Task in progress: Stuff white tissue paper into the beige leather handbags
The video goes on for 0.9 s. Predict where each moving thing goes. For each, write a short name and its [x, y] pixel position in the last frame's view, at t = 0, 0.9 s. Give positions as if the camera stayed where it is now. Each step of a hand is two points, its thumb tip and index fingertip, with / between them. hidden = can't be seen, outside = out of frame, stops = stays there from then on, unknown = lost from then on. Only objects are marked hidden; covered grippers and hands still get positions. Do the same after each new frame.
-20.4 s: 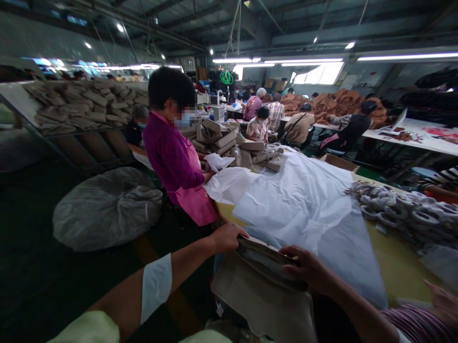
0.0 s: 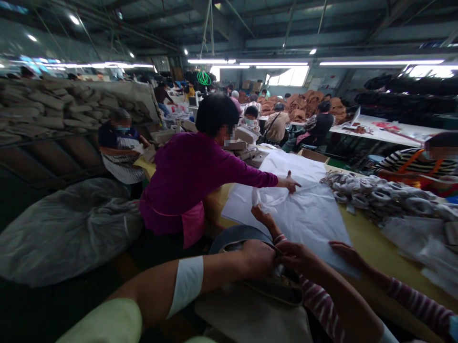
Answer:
left hand: [274, 266]/[273, 265] [246, 266]/[247, 254]

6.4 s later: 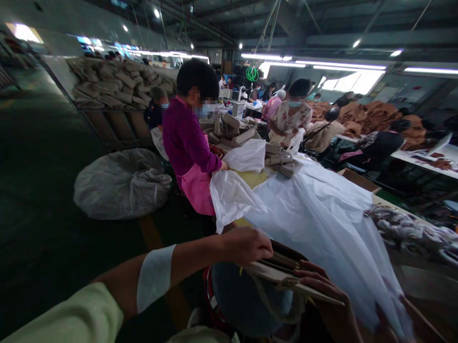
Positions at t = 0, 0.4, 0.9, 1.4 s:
beige leather handbag: [285, 276] [276, 282] [268, 288] [264, 286]
left hand: [269, 256]/[269, 260] [265, 287]/[265, 271] [266, 268]/[259, 263] [259, 268]/[253, 262]
right hand: [307, 293]/[297, 284] [320, 273]/[308, 263] [279, 249]/[272, 247] [317, 225]/[314, 229]

